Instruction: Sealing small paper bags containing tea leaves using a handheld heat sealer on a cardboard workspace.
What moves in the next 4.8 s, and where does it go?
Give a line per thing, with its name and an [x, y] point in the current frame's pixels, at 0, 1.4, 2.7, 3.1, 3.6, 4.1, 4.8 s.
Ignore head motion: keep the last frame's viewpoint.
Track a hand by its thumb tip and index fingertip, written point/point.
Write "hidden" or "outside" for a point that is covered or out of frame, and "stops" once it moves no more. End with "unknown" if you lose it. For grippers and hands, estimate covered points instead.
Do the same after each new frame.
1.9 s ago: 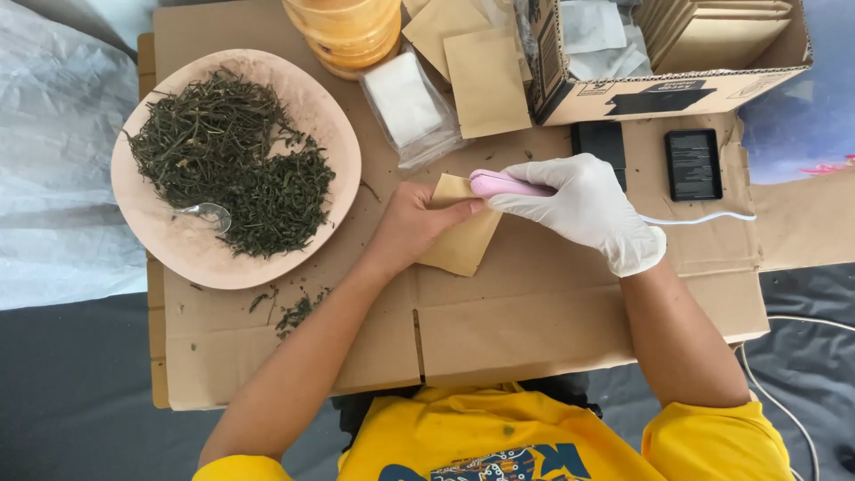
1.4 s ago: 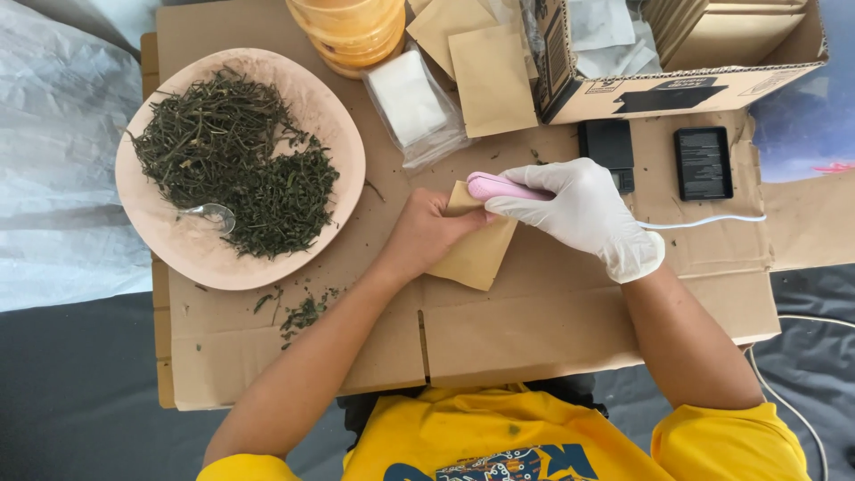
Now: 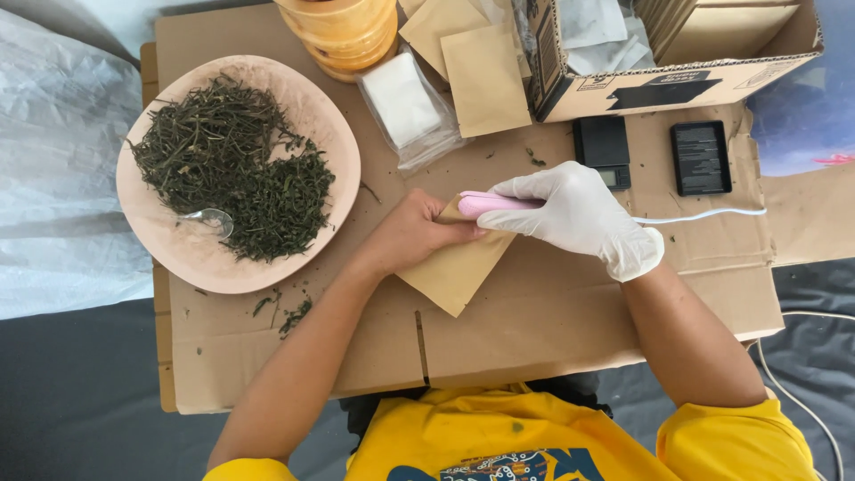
brown paper pouch: [457, 261] [466, 262] [457, 241] [459, 243] [447, 228] [428, 200] [449, 213]
pink handheld heat sealer: [513, 206] [502, 203] [512, 195] [509, 195] [520, 186] [525, 176] [516, 183]
left hand: [479, 235]/[464, 249] [486, 233]/[480, 246] [474, 215]/[463, 228] [471, 214]/[464, 228] [458, 198]/[453, 207] [433, 173]/[429, 177] [461, 184]/[459, 164]
right hand: [477, 227]/[483, 189] [467, 227]/[472, 188] [472, 216]/[480, 180] [464, 214]/[472, 177] [487, 206]/[495, 173] [494, 200]/[502, 160] [484, 202]/[493, 170]

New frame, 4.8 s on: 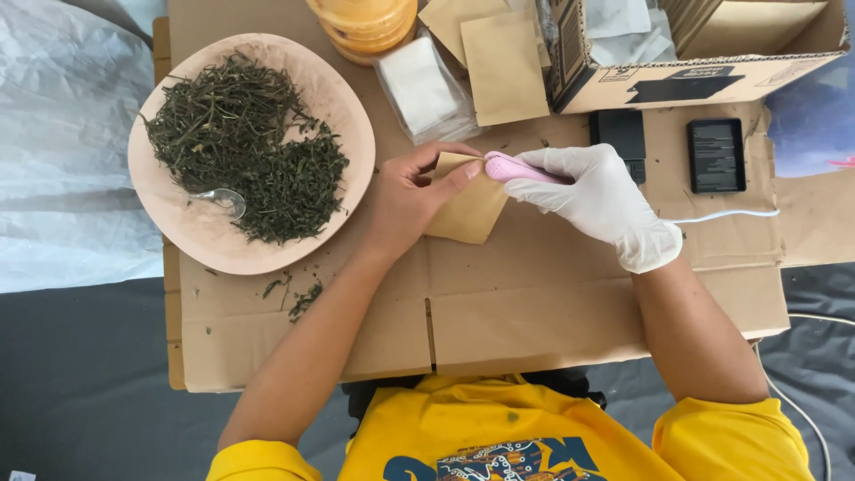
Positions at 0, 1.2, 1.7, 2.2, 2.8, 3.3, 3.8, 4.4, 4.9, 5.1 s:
brown paper pouch: [466, 200] [474, 204] [477, 191] [489, 215] [485, 215] [483, 211] [443, 181] [427, 155] [537, 114] [669, 54]
pink handheld heat sealer: [534, 172] [533, 165] [541, 161] [531, 173] [531, 175] [532, 176] [539, 170] [515, 201] [533, 206] [533, 206]
left hand: [480, 172]/[478, 151] [478, 164]/[475, 160] [459, 151]/[456, 143] [479, 166]/[475, 163] [476, 164]/[471, 162] [472, 160]/[468, 161] [425, 131]/[418, 128] [386, 112]/[387, 113] [505, 73]/[503, 63] [691, 16]/outside
right hand: [501, 191]/[511, 159] [493, 184]/[502, 154] [507, 174]/[515, 149] [499, 187]/[510, 159] [502, 191]/[511, 161] [497, 190]/[507, 159] [506, 181]/[512, 158] [487, 234]/[490, 174] [559, 152]/[586, 111] [703, 78]/[728, 52]

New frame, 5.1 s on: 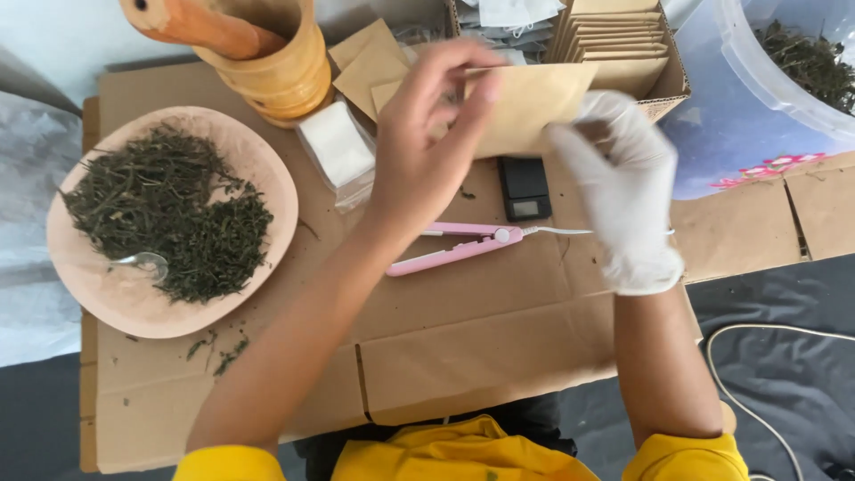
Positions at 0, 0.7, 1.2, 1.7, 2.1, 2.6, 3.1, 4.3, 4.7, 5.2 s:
brown paper pouch: [526, 110] [619, 82] [609, 86] [601, 93] [598, 90] [630, 82] stops
pink handheld heat sealer: [457, 244] [457, 244] [457, 244] [457, 244] [457, 244] [457, 244] [457, 244] [449, 239] [450, 207] [450, 206]
white filled tea bag: hidden hidden hidden hidden hidden hidden [497, 25] [353, 195] [355, 210] [383, 228]
left hand: [493, 86]/[498, 67] [592, 69]/[593, 69] [578, 74]/[579, 89] [569, 70]/[578, 74] [592, 78]/[584, 75] [437, 28]/[456, 22] [349, 189]/[365, 179] [361, 204]/[349, 170] [355, 199]/[343, 164] [374, 213]/[368, 201]
right hand: [552, 128]/[563, 107] [649, 62]/[646, 60] [641, 75]/[638, 78] [628, 68]/[629, 72] [626, 70]/[632, 83] [521, 59]/[529, 53] [510, 61]/[521, 49] [422, 272]/[410, 200] [412, 239]/[413, 178] [394, 242]/[400, 188]

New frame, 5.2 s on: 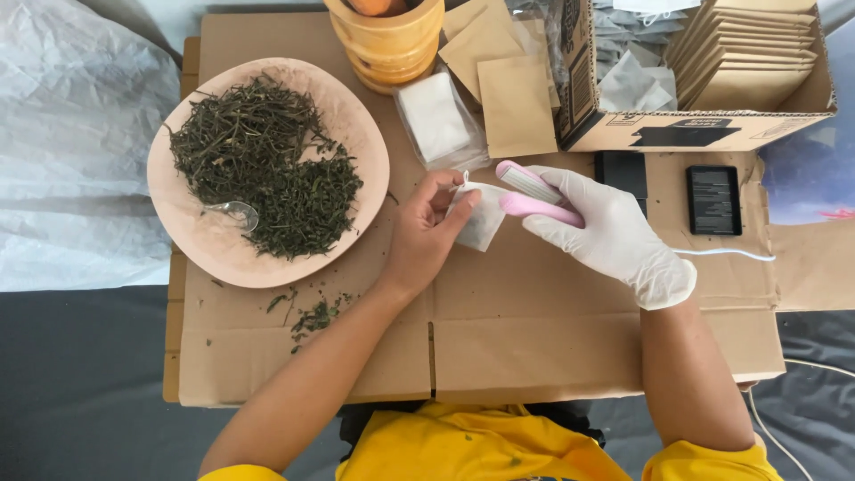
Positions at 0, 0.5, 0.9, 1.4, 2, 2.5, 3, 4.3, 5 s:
pink handheld heat sealer: [548, 200] [540, 201] [551, 203] [556, 205] [546, 219] [558, 211] [569, 201] [524, 219] [532, 210]
white filled tea bag: [480, 215] [488, 221] [493, 220] [503, 217] [498, 236] [485, 211] [478, 220] [492, 248] [496, 240]
left hand: [475, 198]/[466, 185] [485, 205]/[480, 187] [472, 190]/[469, 187] [434, 173]/[434, 160] [493, 213]/[495, 211] [499, 220]/[492, 191] [493, 216]/[488, 200] [497, 225]/[478, 260] [501, 228]/[505, 232]
right hand: [500, 232]/[510, 177] [500, 229]/[509, 190] [517, 226]/[523, 191] [535, 222]/[541, 187] [521, 241]/[527, 206] [521, 242]/[525, 203] [544, 223]/[554, 186] [497, 235]/[512, 200] [501, 218]/[514, 194]

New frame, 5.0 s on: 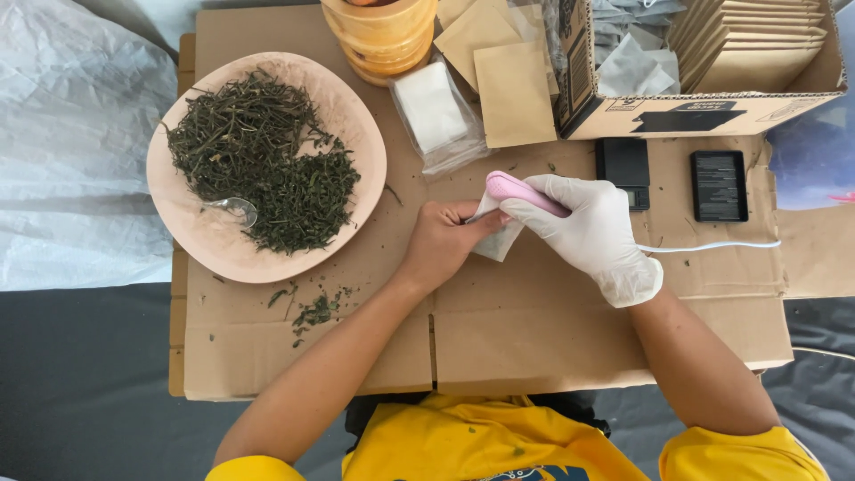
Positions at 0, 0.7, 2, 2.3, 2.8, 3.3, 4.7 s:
pink handheld heat sealer: [533, 199] [538, 191] [536, 200] [539, 192] [583, 159] [529, 212] [541, 181]
white filled tea bag: [496, 230] [500, 224] [491, 222] [495, 220] [478, 216] [487, 241] [501, 224]
left hand: [501, 218]/[505, 222] [505, 212]/[509, 210] [505, 212]/[503, 205] [505, 212]/[504, 209] [486, 210]/[483, 200] [495, 227]/[494, 236] [508, 217]/[508, 224]
right hand: [500, 208]/[513, 183] [502, 197]/[516, 177] [509, 211]/[520, 190] [513, 200]/[518, 192] [566, 157]/[556, 167] [503, 230]/[514, 203] [524, 182]/[520, 189]

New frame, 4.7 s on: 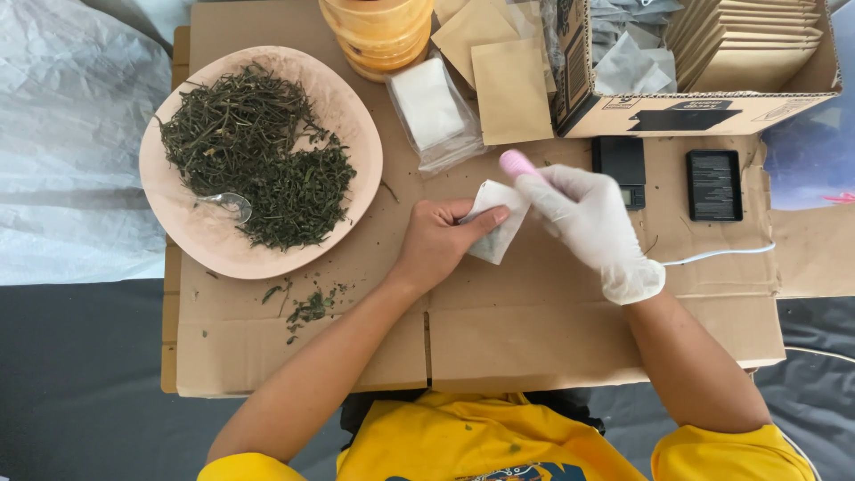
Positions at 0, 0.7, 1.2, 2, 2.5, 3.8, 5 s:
pink handheld heat sealer: [534, 179] [522, 206] [523, 205] [527, 195] [537, 188] [532, 197] [540, 187]
white filled tea bag: [494, 222] [482, 234] [489, 238] [494, 229] [474, 205] stops
left hand: [502, 214]/[501, 222] [493, 218]/[494, 216] [500, 221]/[500, 235] [502, 220]/[504, 226] [486, 196]/[485, 192] [492, 199]/[487, 185] [486, 198]/[483, 185]
right hand: [517, 179]/[514, 186] [497, 225]/[507, 195] [494, 219]/[502, 197] [498, 203]/[506, 191] [500, 207]/[511, 176] [486, 215]/[500, 175] [504, 200]/[519, 166]

